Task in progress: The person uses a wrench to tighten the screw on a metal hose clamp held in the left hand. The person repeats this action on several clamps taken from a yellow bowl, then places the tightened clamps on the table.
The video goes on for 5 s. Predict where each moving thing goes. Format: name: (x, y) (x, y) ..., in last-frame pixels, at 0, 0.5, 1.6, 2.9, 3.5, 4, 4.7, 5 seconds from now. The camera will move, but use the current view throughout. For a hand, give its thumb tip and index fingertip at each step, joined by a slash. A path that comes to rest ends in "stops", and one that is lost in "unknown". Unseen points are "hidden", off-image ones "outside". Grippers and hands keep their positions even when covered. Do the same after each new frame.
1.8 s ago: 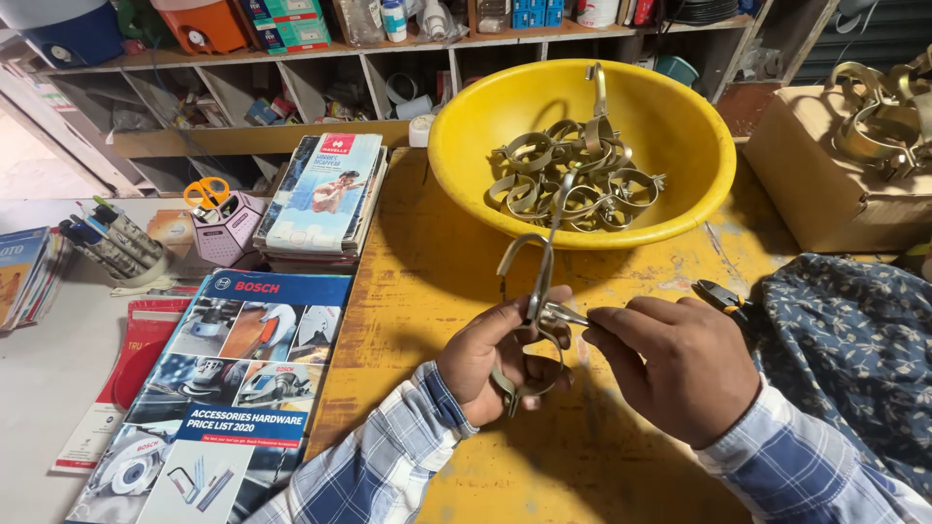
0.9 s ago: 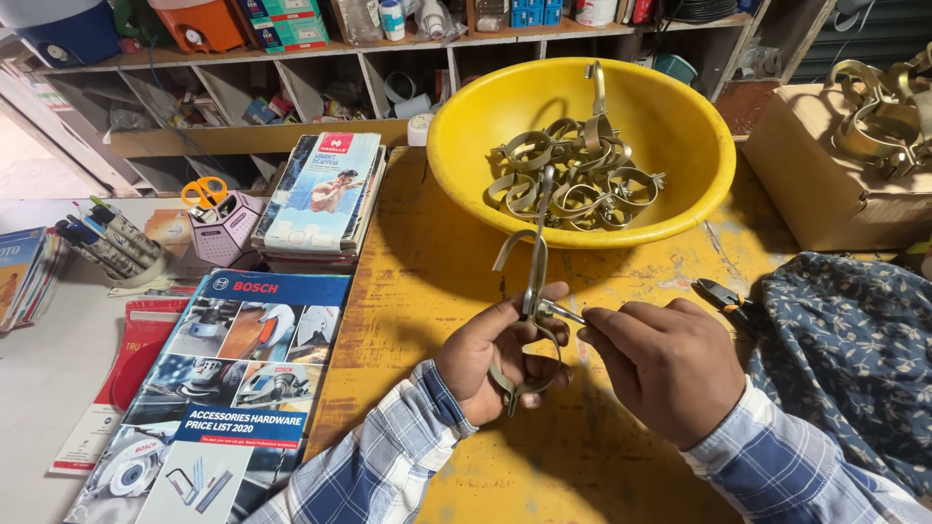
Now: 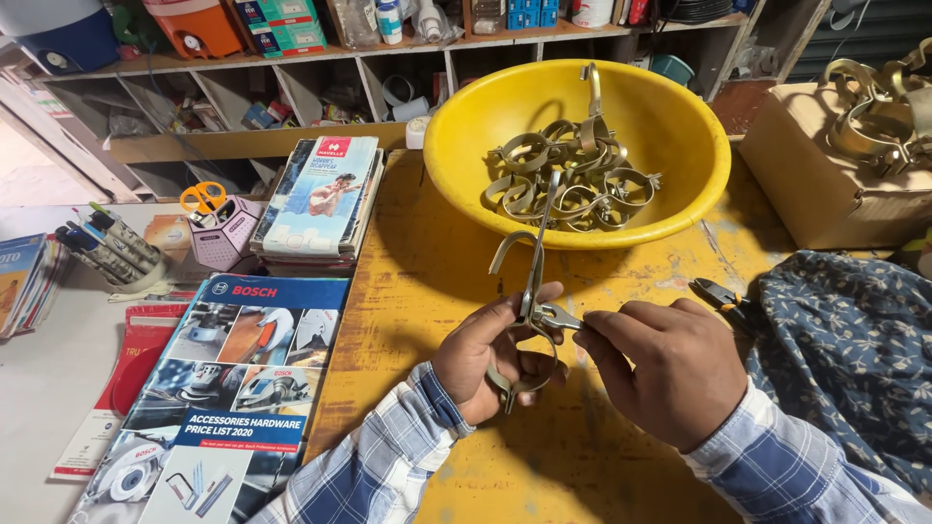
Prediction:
brass-coloured hose clamp with hook: (523, 332) (525, 333) (517, 320) (536, 345) (524, 326) (524, 327) (524, 335) (524, 323)
silver open-end wrench: (571, 322) (572, 325) (570, 315) (588, 343) (573, 319) (572, 321) (612, 314) (589, 313)
slim steel spanner: (542, 237) (548, 241) (517, 226) (576, 263) (537, 235) (541, 237) (556, 258) (535, 232)
left hand: (506, 299)/(553, 289) (509, 299)/(556, 292) (499, 291)/(542, 278) (527, 314)/(571, 313) (508, 295)/(555, 289) (508, 299)/(555, 292) (514, 304)/(561, 301) (509, 294)/(557, 287)
right hand: (586, 343)/(592, 330) (588, 347)/(591, 335) (584, 337)/(591, 318) (606, 357)/(603, 348) (583, 341)/(592, 327) (583, 346)/(594, 333) (629, 330)/(626, 331) (599, 335)/(602, 319)

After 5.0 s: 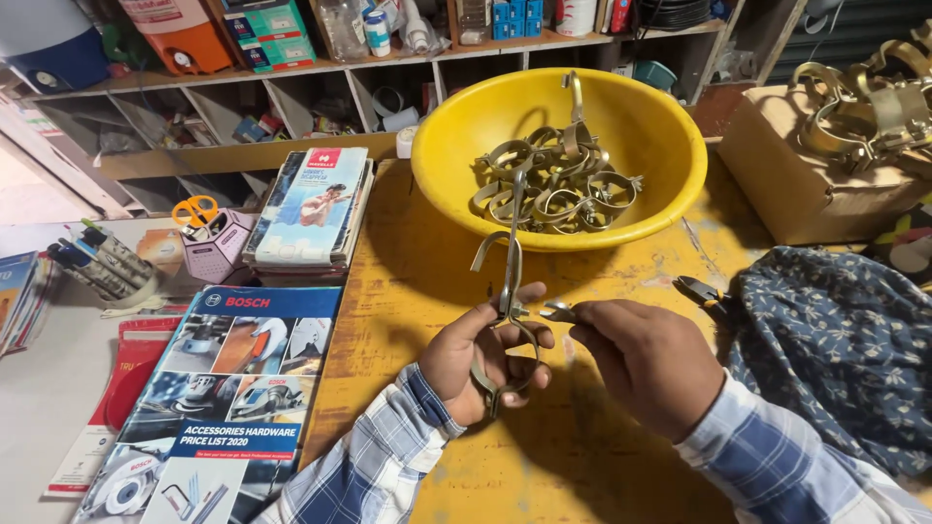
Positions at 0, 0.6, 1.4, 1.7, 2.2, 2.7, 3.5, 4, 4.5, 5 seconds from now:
brass-coloured hose clamp with hook: (507, 326) (515, 333) (517, 333) (516, 332) (512, 332) (511, 333) (511, 335) (511, 338) (507, 333) (515, 352)
silver open-end wrench: (568, 313) (557, 325) (554, 325) (554, 326) (551, 325) (553, 327) (556, 333) (559, 334) (568, 333) (571, 334)
slim steel spanner: (514, 236) (530, 244) (532, 248) (531, 246) (530, 246) (532, 249) (537, 250) (545, 255) (537, 247) (558, 274)
left hand: (491, 298)/(539, 289) (500, 304)/(546, 297) (505, 304)/(549, 304) (502, 302)/(548, 301) (496, 299)/(542, 304) (496, 300)/(536, 317) (498, 302)/(542, 312) (503, 302)/(549, 310) (495, 298)/(542, 303) (511, 316)/(546, 336)
right hand: (578, 334)/(580, 319) (573, 349)/(566, 328) (571, 348)/(573, 343) (570, 349)/(570, 338) (576, 344)/(556, 324) (568, 344)/(566, 334) (569, 352)/(576, 351) (579, 350)/(582, 356) (579, 344)/(586, 370) (597, 345)/(583, 327)

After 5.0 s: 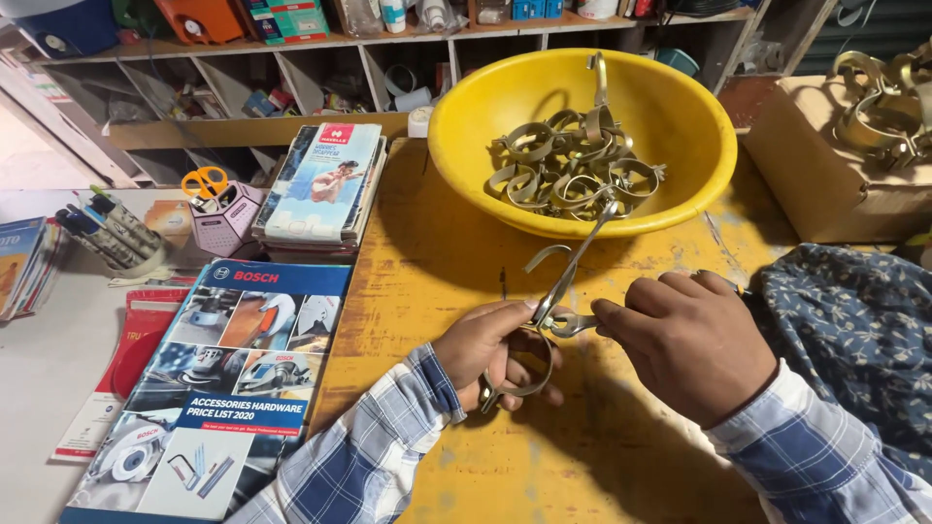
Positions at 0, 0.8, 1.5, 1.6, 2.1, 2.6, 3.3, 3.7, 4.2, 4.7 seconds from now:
brass-coloured hose clamp with hook: (527, 338) (528, 355) (530, 356) (529, 355) (528, 362) (532, 362) (506, 306) (527, 317) (587, 298) (511, 418)
silver open-end wrench: (587, 322) (576, 331) (581, 331) (580, 330) (577, 340) (580, 340) (567, 363) (578, 356) stops
slim steel spanner: (575, 261) (586, 290) (590, 290) (589, 289) (588, 297) (592, 296) (506, 232) (519, 231) (563, 231) (522, 320)
left hand: (524, 301)/(559, 323) (537, 319)/(560, 345) (538, 322)/(552, 349) (536, 322)/(550, 345) (537, 326)/(548, 361) (536, 322)/(550, 358) (484, 263)/(518, 284) (503, 275)/(551, 298) (499, 277)/(499, 297) (521, 307)/(526, 298)
right hand: (613, 334)/(599, 315) (602, 336)/(596, 330) (594, 338)/(603, 322) (594, 339)/(610, 327) (605, 343)/(606, 327) (602, 344)/(606, 332) (592, 365)/(573, 344) (569, 375)/(548, 345) (629, 349)/(628, 323) (531, 501)/(533, 473)

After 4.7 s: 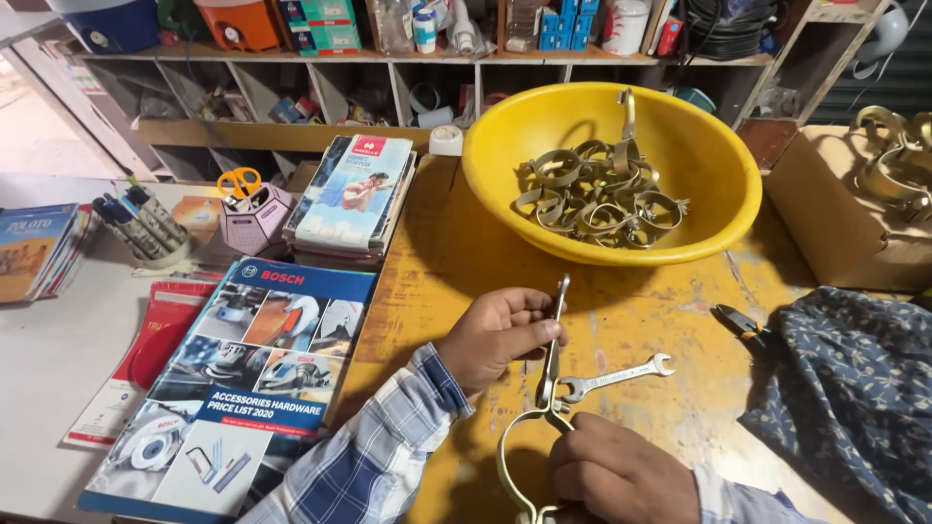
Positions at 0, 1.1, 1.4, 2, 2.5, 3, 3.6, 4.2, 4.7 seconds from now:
brass-coloured hose clamp with hook: (539, 434) (651, 341) (652, 336) (665, 329) (598, 357) (589, 380) stops
slim steel spanner: (555, 338) (596, 403) (591, 388) (607, 380) (538, 341) (548, 312) stops
left hand: (552, 326)/(557, 317) (587, 432)/(591, 425) (574, 425)/(605, 418) (594, 394)/(615, 393) (577, 365)/(583, 299) (598, 411)/(622, 347) (601, 419)/(614, 361) (597, 427)/(618, 363) (592, 417)/(610, 363)
right hand: (557, 520)/(562, 490) (729, 298)/(705, 317) (736, 297)/(717, 321) (747, 287)/(708, 301) (655, 383)/(640, 387) (625, 414)/(624, 394) (623, 424)/(618, 396) (624, 425)/(623, 400) (620, 424)/(624, 404)

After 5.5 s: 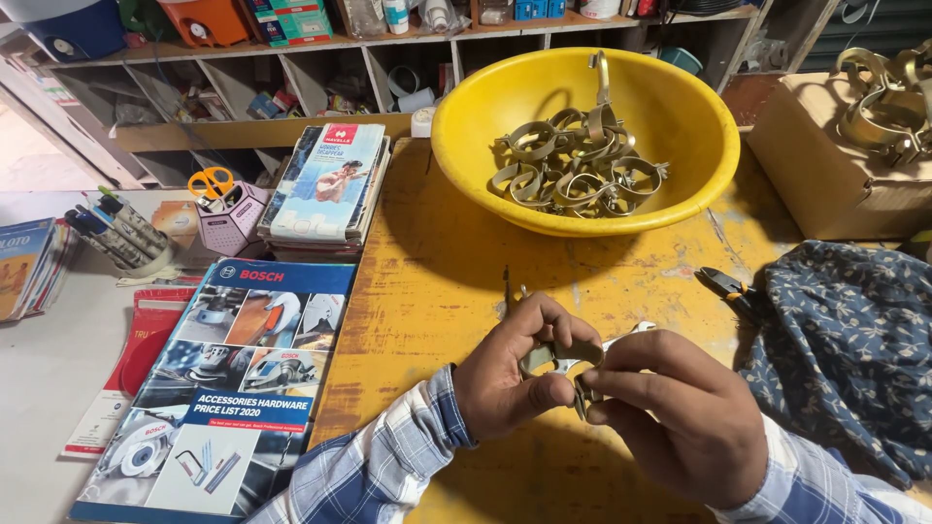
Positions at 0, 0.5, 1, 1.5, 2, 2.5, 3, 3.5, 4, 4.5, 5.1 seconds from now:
slim steel spanner: (508, 290) (506, 290) (499, 292) (506, 290) (504, 291) (505, 295) (501, 289) (501, 290) (500, 285) (503, 282) (485, 283)
left hand: (560, 394)/(564, 344) (558, 390)/(556, 344) (552, 393)/(555, 342) (559, 392)/(555, 340) (558, 392)/(555, 337) (558, 395)/(555, 339) (553, 396)/(551, 339) (553, 399)/(551, 339) (557, 397)/(548, 338) (555, 396)/(550, 337) (581, 442)/(553, 339)
right hand: (596, 407)/(594, 376) (593, 410)/(590, 371) (590, 402)/(598, 380) (594, 394)/(593, 375) (587, 398)/(591, 382) (588, 418)/(590, 372) (598, 401)/(588, 374) (596, 404)/(592, 384) (597, 399)/(593, 378) (588, 398)/(604, 391) (633, 352)/(631, 338)

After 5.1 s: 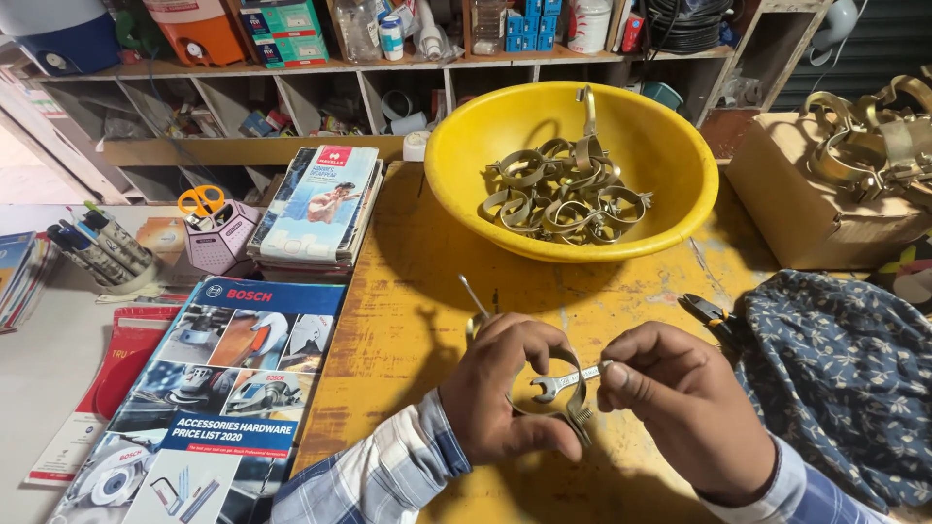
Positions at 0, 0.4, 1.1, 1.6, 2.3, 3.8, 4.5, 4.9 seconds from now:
brass-coloured hose clamp with hook: (546, 371) (546, 370) (548, 381) (547, 379) (546, 377) (531, 387) (561, 362) (566, 356)
slim steel spanner: (478, 303) (431, 279) (439, 277) (437, 274) (432, 272) (465, 321) (490, 320) (484, 320)
left hand: (570, 464)/(543, 360) (579, 463)/(532, 364) (580, 464)/(545, 373) (576, 458)/(539, 371) (574, 456)/(539, 366) (422, 261)/(444, 264) (517, 344)/(473, 317) (523, 344)/(468, 320)
right hand: (619, 374)/(618, 360) (603, 409)/(600, 399) (607, 385)/(593, 418) (586, 401)/(591, 434) (594, 414)/(582, 415) (554, 394)/(518, 404) (581, 378)/(551, 383) (591, 368)/(563, 374)

